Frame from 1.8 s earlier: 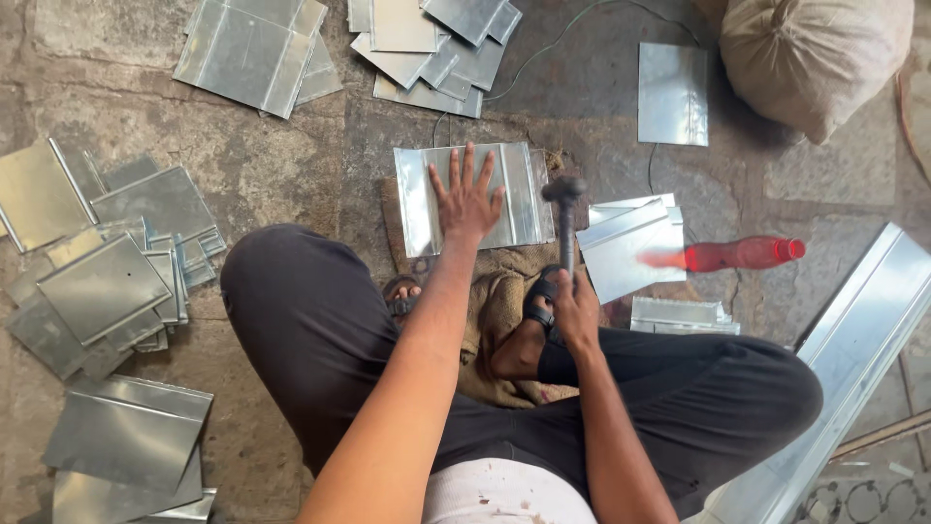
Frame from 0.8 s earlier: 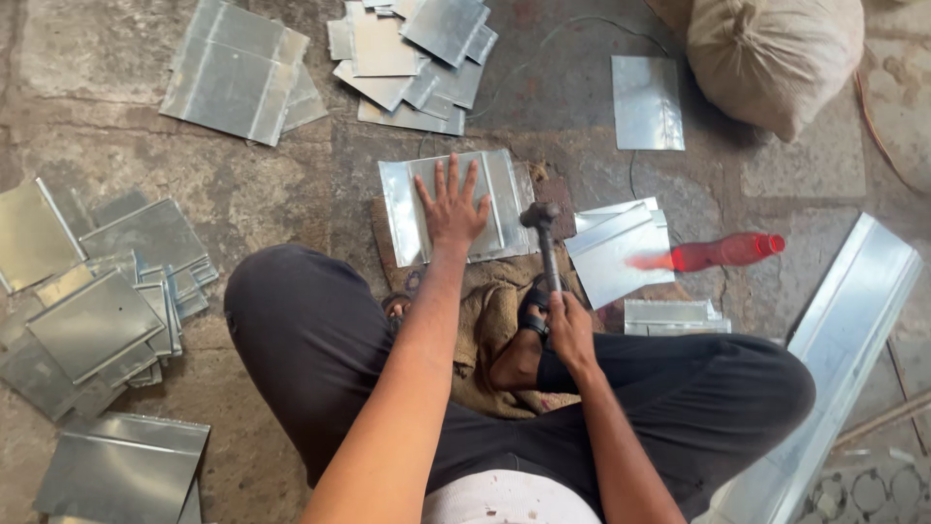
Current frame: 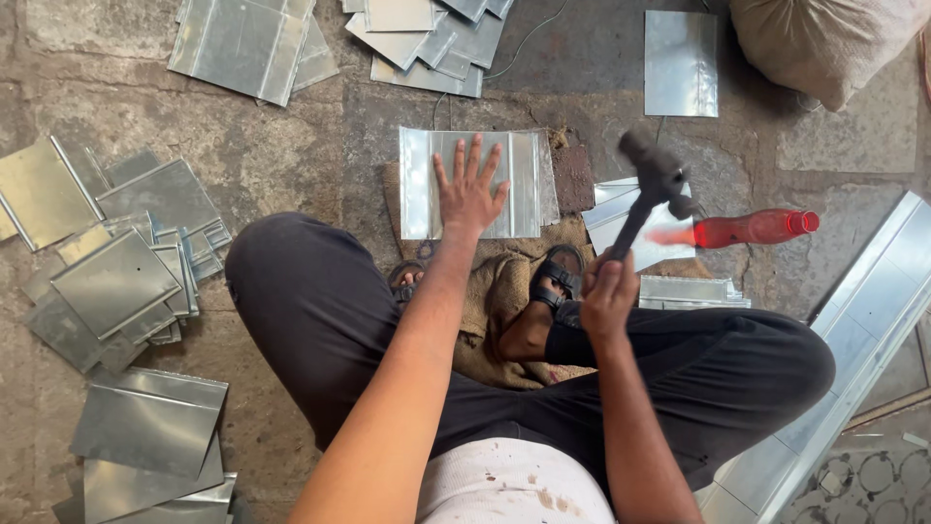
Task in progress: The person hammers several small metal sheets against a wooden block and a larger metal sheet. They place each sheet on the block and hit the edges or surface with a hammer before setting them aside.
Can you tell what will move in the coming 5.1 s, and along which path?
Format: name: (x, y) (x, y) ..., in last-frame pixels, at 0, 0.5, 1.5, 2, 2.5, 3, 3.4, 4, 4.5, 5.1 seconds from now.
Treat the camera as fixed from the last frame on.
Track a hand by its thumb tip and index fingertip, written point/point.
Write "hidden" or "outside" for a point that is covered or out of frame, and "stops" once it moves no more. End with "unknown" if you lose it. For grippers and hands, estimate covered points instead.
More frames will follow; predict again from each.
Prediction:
hammer: (640, 213) (627, 191) (568, 170) (591, 209) (841, 313) (632, 188) (698, 260) (846, 293) (728, 180) (614, 177)
creased metal sheet with bent edges: (470, 185) (471, 183) (474, 182) (473, 182) (466, 159) (470, 156) (470, 157) (481, 162) stops
left hand: (505, 182)/(496, 145) (506, 180)/(497, 142) (510, 178)/(499, 139) (498, 185)/(497, 151) (482, 167)/(473, 127) (489, 165)/(486, 124) (488, 167)/(486, 123) (490, 169)/(499, 134) (495, 163)/(492, 124) (494, 164)/(493, 126)
right hand: (612, 266)/(594, 268) (606, 240)/(588, 244) (573, 208)/(567, 224) (591, 232)/(584, 251) (756, 322)/(714, 271) (619, 245)/(601, 269) (639, 285)/(628, 274) (709, 307)/(684, 282) (687, 263)/(665, 259) (621, 245)/(603, 270)

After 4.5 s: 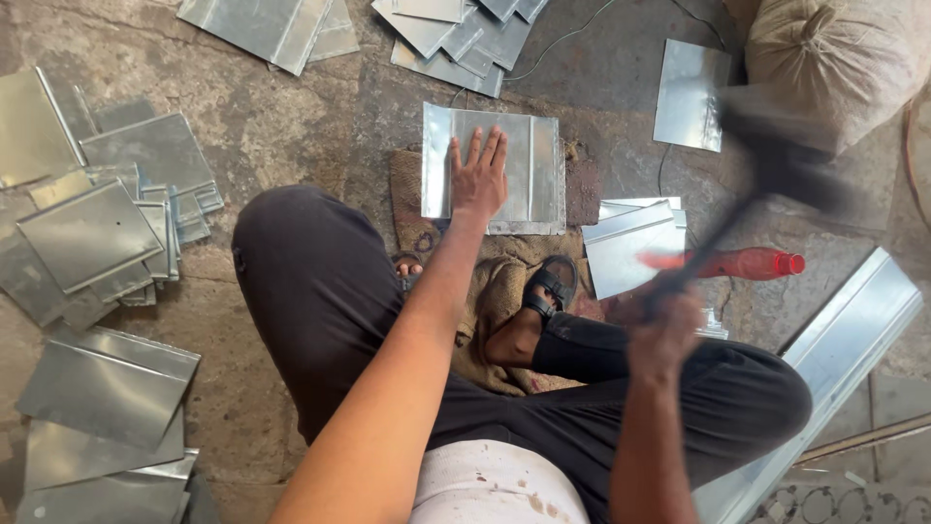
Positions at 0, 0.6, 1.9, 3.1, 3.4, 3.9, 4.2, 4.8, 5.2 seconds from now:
hammer: (735, 215) (622, 197) (563, 193) (567, 214) (753, 180) (578, 189) (837, 256) (767, 182) (567, 200)
creased metal sheet with bent edges: (490, 164) (490, 164) (491, 163) (494, 181) (495, 181) (495, 178) (492, 194) stops
left hand: (502, 166)/(505, 127) (501, 167)/(506, 129) (503, 170)/(505, 133) (505, 182)/(504, 137) (504, 178)/(504, 136) (507, 175)/(502, 134) (503, 194)/(501, 152) stops
right hand: (686, 290)/(663, 284) (620, 264)/(598, 286) (572, 248)/(562, 267) (576, 255)/(572, 259) (699, 262)/(667, 262) (589, 239)/(584, 260) (739, 287)/(705, 266) (697, 257)/(671, 260) (580, 243)/(571, 259)

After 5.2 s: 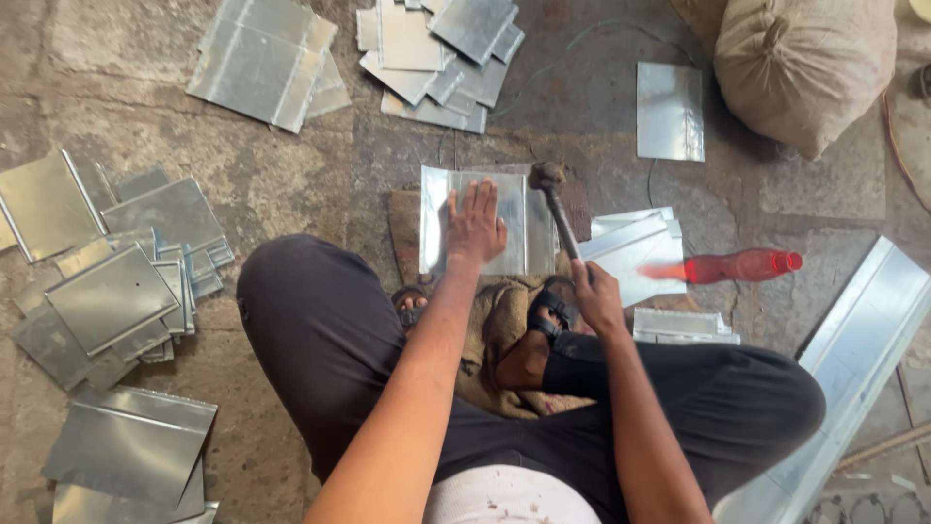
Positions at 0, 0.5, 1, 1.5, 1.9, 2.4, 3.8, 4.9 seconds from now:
hammer: (560, 221) (658, 226) (788, 201) (579, 179) (545, 214) (821, 393) (644, 295) (584, 235)
left hand: (499, 223)/(491, 182) (498, 225)/(491, 184) (500, 227)/(493, 186) (502, 223)/(492, 184) (497, 220)/(488, 182) (497, 205)/(492, 169) (497, 201)/(492, 168) (542, 216)/(542, 205)
right hand: (577, 261)/(571, 278) (619, 262)/(602, 257) (696, 268)/(664, 256) (595, 238)/(585, 262) (555, 256)/(551, 278) (732, 387)/(700, 334) (620, 325)/(589, 332) (589, 238)/(572, 266)

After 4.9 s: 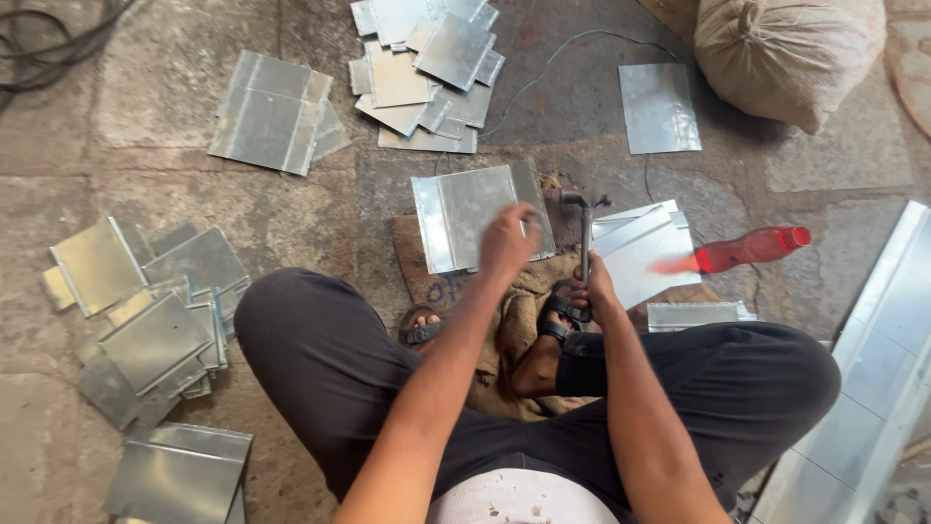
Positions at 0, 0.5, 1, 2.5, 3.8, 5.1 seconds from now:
hammer: (585, 236) (564, 235) (561, 231) (556, 213) (547, 246) (562, 242)
creased metal sheet with bent edges: (482, 217) (475, 213) (475, 213) (464, 205) (461, 202) (483, 191)
right hand: (591, 238)/(577, 268) (571, 240)/(551, 272) (560, 243)/(541, 265) (568, 252)/(559, 273) (559, 271)/(556, 285) (556, 256)/(547, 284)

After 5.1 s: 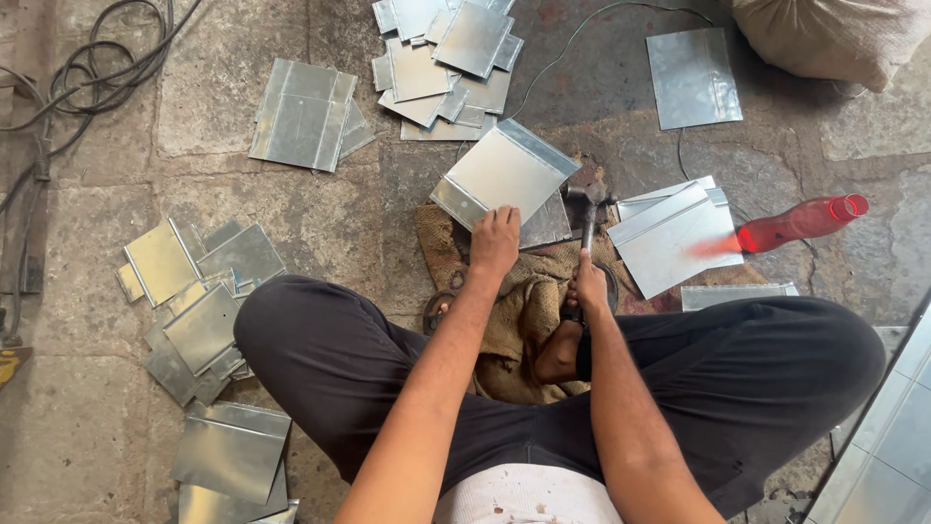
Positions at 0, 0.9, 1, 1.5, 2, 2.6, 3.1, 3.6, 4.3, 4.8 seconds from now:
hammer: (589, 226) (620, 203) (638, 208) (698, 217) (613, 216) (613, 216) (577, 241) (703, 238) (588, 226) (736, 262)
creased metal sheet with bent edges: (505, 178) (504, 202) (504, 196) (506, 193) (509, 192) (509, 190) (508, 194) (510, 198) (512, 204) (514, 212)
left hand: (514, 226)/(516, 204) (511, 183)/(493, 156) (512, 184)/(499, 158) (513, 184)/(501, 156) (516, 181)/(507, 154) (517, 180)/(509, 151) (517, 184)/(512, 155) (518, 191)/(513, 159) (522, 199)/(517, 168) (526, 211)/(521, 180)
right hand: (583, 240)/(575, 269) (614, 248)/(607, 268) (624, 267)/(615, 285) (688, 271)/(660, 288) (626, 268)/(621, 301) (627, 270)/(619, 301) (600, 267)/(595, 287) (655, 265)/(634, 267) (594, 256)/(595, 274) (658, 260)/(637, 256)

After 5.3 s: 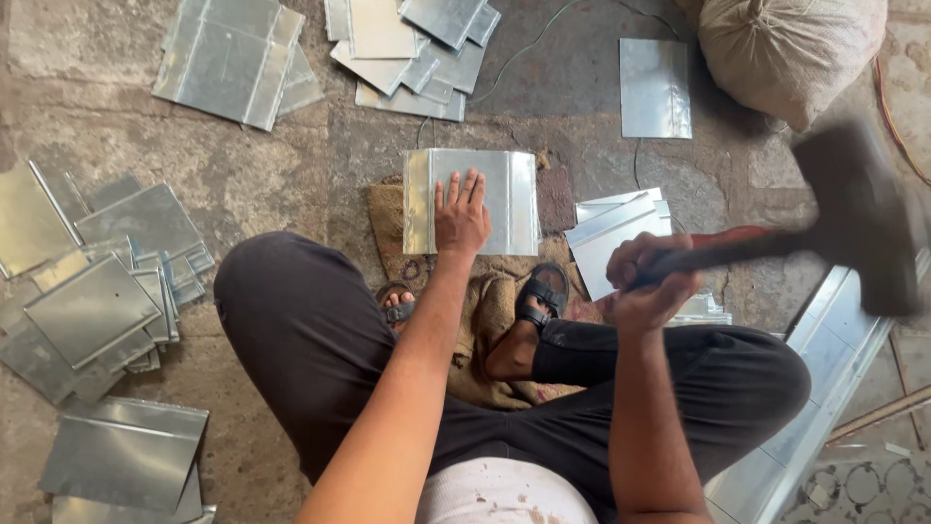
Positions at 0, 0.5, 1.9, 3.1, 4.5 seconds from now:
hammer: (771, 245) (607, 177) (569, 188) (543, 222) (542, 234)
creased metal sheet with bent edges: (471, 202) (469, 206) (472, 205) (467, 181) (417, 183)
left hand: (481, 199)/(481, 168) (481, 204)/(481, 175) (485, 206)/(478, 176) (479, 180)/(474, 146) (391, 179)/(367, 185)
right hand: (682, 287)/(640, 264) (608, 241)/(584, 258) (565, 223)/(556, 244) (552, 266)/(548, 281) (520, 243)/(523, 262)

